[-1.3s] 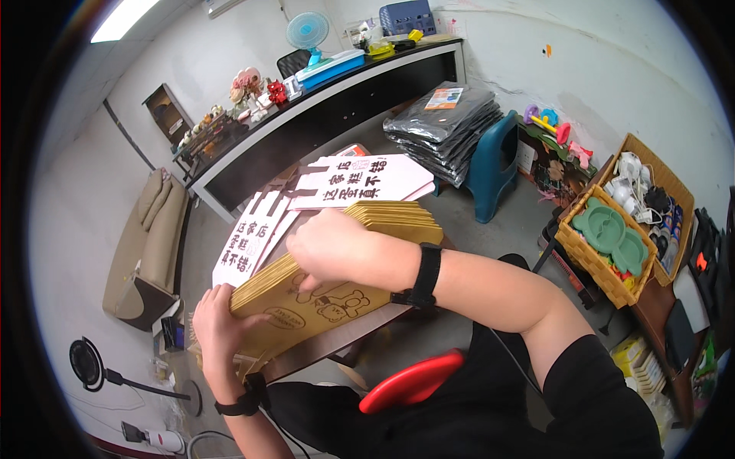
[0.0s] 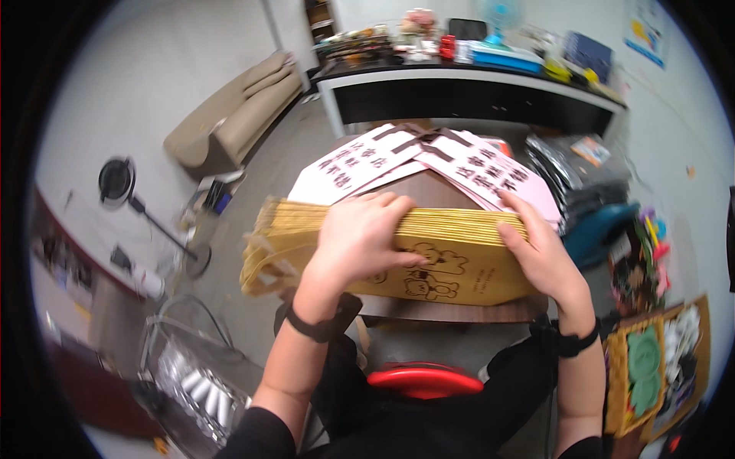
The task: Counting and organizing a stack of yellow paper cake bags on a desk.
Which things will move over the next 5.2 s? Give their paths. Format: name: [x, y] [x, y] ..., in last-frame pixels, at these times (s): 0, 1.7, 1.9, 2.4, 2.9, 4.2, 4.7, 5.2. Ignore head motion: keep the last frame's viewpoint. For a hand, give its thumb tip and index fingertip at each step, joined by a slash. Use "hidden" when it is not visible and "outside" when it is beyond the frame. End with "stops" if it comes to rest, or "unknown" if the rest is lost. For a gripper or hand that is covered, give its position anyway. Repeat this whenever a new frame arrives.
stack of yellow paper cake bags: [390, 255] [390, 256] [393, 235] [397, 241] [399, 241] [408, 239] [393, 244] [387, 239]
left hand: [400, 243]/[381, 195] [359, 251]/[342, 218] [366, 234]/[347, 199] [370, 241]/[352, 204] [372, 241]/[354, 207] [372, 231]/[356, 203] [347, 241]/[333, 209] [336, 235]/[322, 205]
right hand: [481, 225]/[494, 191] [442, 241]/[468, 209] [453, 223]/[481, 192] [449, 230]/[472, 194] [454, 232]/[479, 202] [447, 230]/[473, 200] unknown

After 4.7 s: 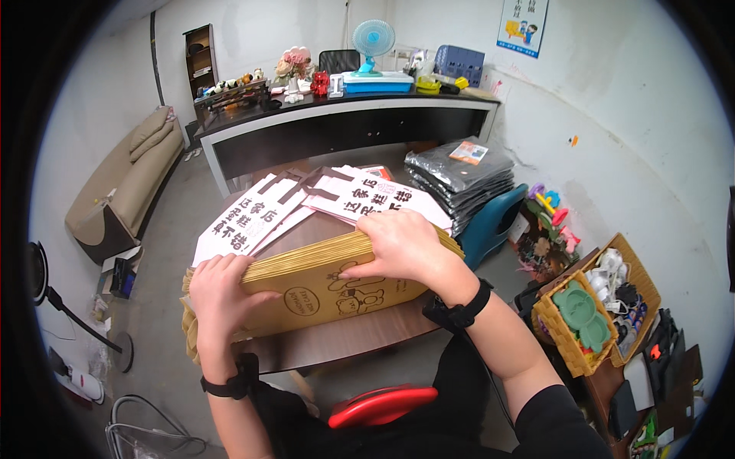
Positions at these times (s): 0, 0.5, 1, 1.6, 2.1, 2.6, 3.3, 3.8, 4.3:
stack of yellow paper cake bags: [308, 287] [301, 283] [307, 286] [306, 294] [311, 294] [304, 287] [322, 282] [322, 278] [319, 284]
left hand: [264, 295]/[243, 266] [252, 291]/[232, 263] [270, 292]/[249, 265] [266, 300]/[239, 267] [248, 323]/[227, 280] [240, 309]/[218, 269] [302, 275]/[278, 238] [303, 287]/[281, 241] [299, 275]/[272, 239]

